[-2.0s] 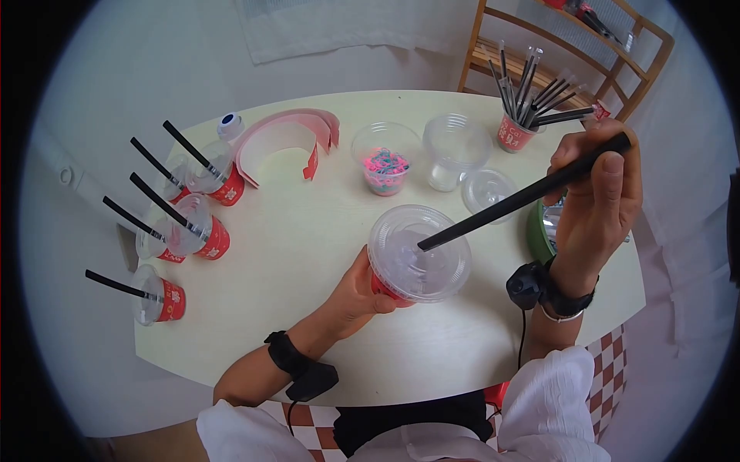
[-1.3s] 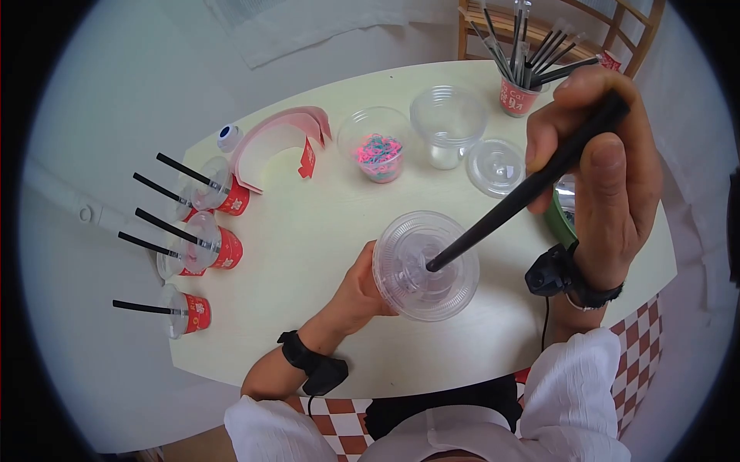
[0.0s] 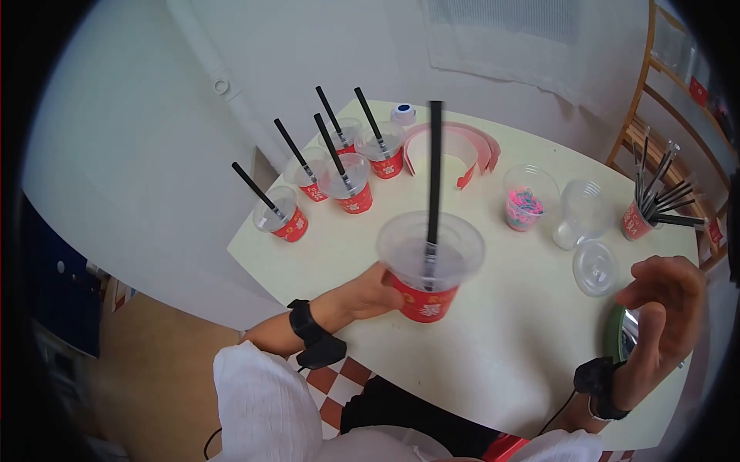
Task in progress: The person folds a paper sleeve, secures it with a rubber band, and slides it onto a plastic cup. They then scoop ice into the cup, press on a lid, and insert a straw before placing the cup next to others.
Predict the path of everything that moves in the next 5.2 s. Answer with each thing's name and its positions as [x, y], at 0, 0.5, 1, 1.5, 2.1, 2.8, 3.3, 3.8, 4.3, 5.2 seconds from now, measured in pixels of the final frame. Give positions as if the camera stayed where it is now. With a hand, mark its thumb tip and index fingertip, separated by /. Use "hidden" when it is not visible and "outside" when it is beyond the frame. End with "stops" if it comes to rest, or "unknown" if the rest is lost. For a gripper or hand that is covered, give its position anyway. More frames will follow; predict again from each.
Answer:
black straw: [435, 191] [311, 210] [297, 218] [298, 206] stops
lidded plastic cup with red sleeve: [429, 269] [331, 247] [325, 242] [327, 234] stops
red paper sleeve: [445, 143] [445, 143] [445, 143] [445, 143] [445, 143] [445, 143] [445, 143] [445, 143] [441, 148] [618, 257]
left hand: [406, 313]/[444, 258] [337, 273]/[317, 233] [332, 262]/[305, 232] [328, 260]/[314, 256] [294, 249]/[292, 238] [336, 276]/[346, 258] [348, 283]/[346, 260] [456, 245]/[453, 239] [456, 161]/[446, 157] [611, 250]/[601, 205]
right hand: [656, 301]/[661, 260] [664, 314]/[672, 273] [662, 322]/[674, 278] [667, 327]/[675, 284] [672, 330]/[669, 293] [664, 324]/[666, 288] [663, 324]/[668, 290] [703, 365]/[707, 331] unknown

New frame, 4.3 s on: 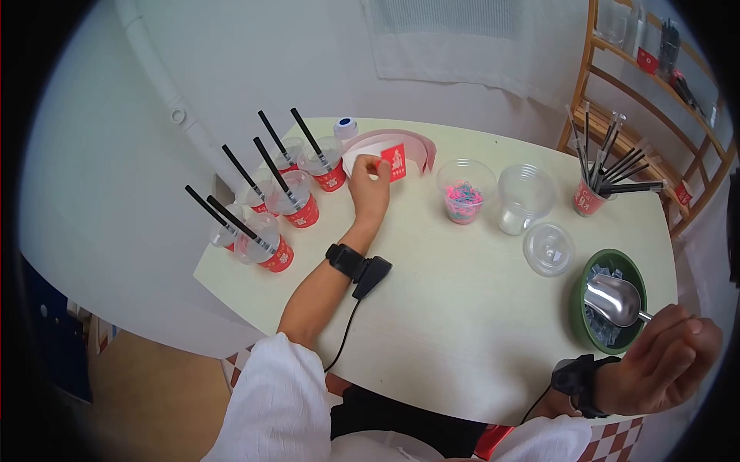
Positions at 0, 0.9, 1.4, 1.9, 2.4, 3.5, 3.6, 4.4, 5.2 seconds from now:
red paper sleeve: [376, 155] [534, 194] [574, 148] [526, 193] [494, 218] [478, 225] [477, 226] [485, 242] [484, 222]
left hand: [389, 165]/[380, 163] [503, 212]/[493, 172] [353, 234]/[297, 96] [477, 293]/[495, 174] [470, 286]/[486, 192] [465, 290]/[493, 179] [466, 290]/[492, 180] [465, 293]/[505, 199] [468, 290]/[494, 224]
right hand: [687, 354]/[686, 315] [529, 262]/[563, 214] [668, 294]/[707, 217] [506, 278]/[548, 208] [486, 281]/[505, 218] [477, 295]/[490, 230] [479, 296]/[491, 233] [484, 297]/[491, 241] [503, 266]/[526, 206]

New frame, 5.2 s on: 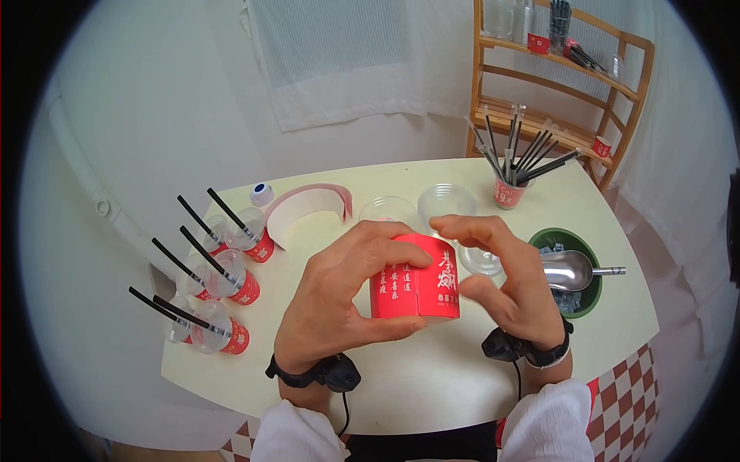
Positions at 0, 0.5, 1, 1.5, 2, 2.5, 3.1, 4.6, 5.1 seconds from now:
red paper sleeve: [414, 278] [432, 250] [381, 247] [218, 216] [224, 211] [244, 207] [347, 264] [407, 306] [366, 345]
green rubber band: hidden hidden hidden hidden hidden hidden [413, 194] [448, 210] [452, 220]
left hand: [421, 322]/[424, 261] [439, 332]/[396, 178] [398, 294]/[355, 169] [175, 251]/[193, 175] [165, 240]/[194, 192] [179, 229]/[207, 186] [322, 286]/[350, 186] [355, 353]/[429, 229] [258, 345]/[417, 293]
right hand: [445, 292]/[449, 234] [455, 281]/[452, 253] [459, 271]/[455, 253] [393, 218]/[392, 219] [393, 207]/[389, 209] [386, 221]/[387, 219] [410, 191]/[412, 189] [448, 208]/[449, 208] [471, 181]/[464, 195]

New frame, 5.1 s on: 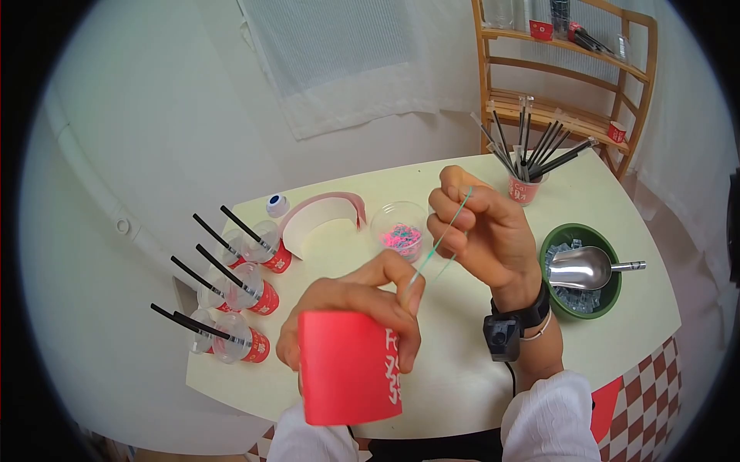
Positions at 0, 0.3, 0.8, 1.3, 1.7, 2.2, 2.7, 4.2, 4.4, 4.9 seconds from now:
red paper sleeve: [351, 365] [283, 288] [330, 227] [379, 234] [385, 232] [395, 212] [387, 219] [410, 255] [407, 252] [379, 233]
green rubber band: [442, 237] [414, 213] [474, 186] [387, 222] [390, 228] [397, 211] [385, 218] [414, 249] [418, 242] [380, 243]
left hand: [255, 363]/[402, 316] [270, 255]/[332, 207] [273, 234]/[305, 173] [373, 236]/[347, 185] [419, 255]/[356, 182] [401, 244]/[371, 212] [375, 255]/[343, 216] [400, 268]/[404, 248] [398, 268]/[401, 249] [375, 242]/[371, 220]
right hand: [467, 189]/[462, 204] [501, 228]/[455, 223] [425, 291]/[455, 129] [388, 285]/[376, 207] [392, 259]/[385, 202] [392, 242]/[398, 185] [385, 259]/[397, 191] [425, 201]/[418, 193] [424, 200]/[417, 196] [393, 279]/[383, 199]

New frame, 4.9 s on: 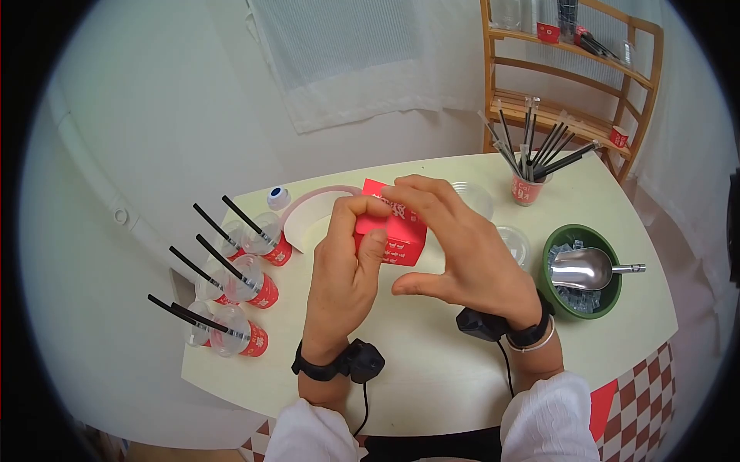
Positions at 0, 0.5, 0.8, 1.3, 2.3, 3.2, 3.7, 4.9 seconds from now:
red paper sleeve: [391, 225] [417, 194] [380, 208] [367, 212] [377, 227] [365, 232] [359, 245] [391, 250]
green rubber band: [391, 236] [428, 217] hidden hidden [355, 244] [354, 235] [369, 247] [377, 258]
clear plastic cup: [472, 201] [465, 205] [462, 207] [459, 209] [478, 118] [435, 201] [404, 231] [400, 236]
left hand: [386, 235]/[383, 212] [397, 251]/[307, 163] [419, 268]/[320, 159] [403, 261]/[313, 171] [414, 268]/[338, 177] [388, 268]/[338, 183] [262, 234]/[331, 171] [417, 284]/[367, 175]
right hand: [403, 273]/[398, 191] [406, 250]/[435, 141] [403, 268]/[408, 160] [469, 223]/[467, 207] [520, 160]/[527, 160] [490, 262]/[487, 146] [495, 264]/[431, 140] [397, 257]/[394, 160]

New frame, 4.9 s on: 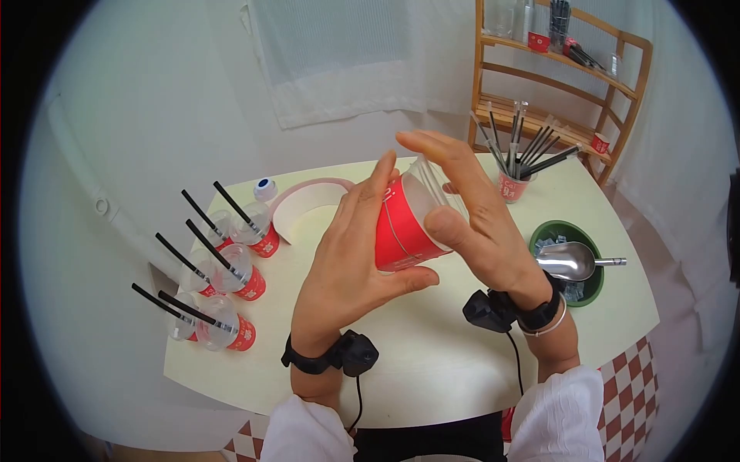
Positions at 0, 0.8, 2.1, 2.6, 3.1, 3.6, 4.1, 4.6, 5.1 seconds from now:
red paper sleeve: [408, 225] [416, 249] [431, 250] [442, 248] [506, 263] [525, 245] [524, 239] [524, 239] [504, 286]
green rubber band: [394, 233] [425, 276] [455, 278] [463, 277] [510, 265] [527, 242] [527, 238] [527, 237] [511, 299]
clear plastic cup: [421, 210] [405, 217] [429, 222] [440, 220] [510, 251] [524, 234] [524, 230] [524, 229] [508, 276]
metal ice scoop: hidden [567, 263] [577, 235] [586, 244] [573, 245] [569, 249] [569, 250] [561, 263] [565, 264]
scoopful of ice cubes: hidden hidden hidden hidden [547, 248] [546, 251] [548, 252] [544, 265] [548, 267]
left hand: [430, 260]/[382, 157] [358, 270]/[364, 167] [428, 284]/[391, 179] [440, 279]/[416, 173] [512, 244]/[505, 232] [519, 220]/[525, 225] [517, 215]/[522, 221] [516, 214]/[522, 221] [523, 296]/[497, 250]
right hand: [424, 225]/[413, 142] [607, 266]/[602, 260] [603, 220]/[599, 222] [619, 240]/[611, 229] [608, 247]/[604, 237] [603, 253]/[599, 243] [603, 252]/[599, 243] [596, 266]/[591, 255] [602, 268]/[596, 259]

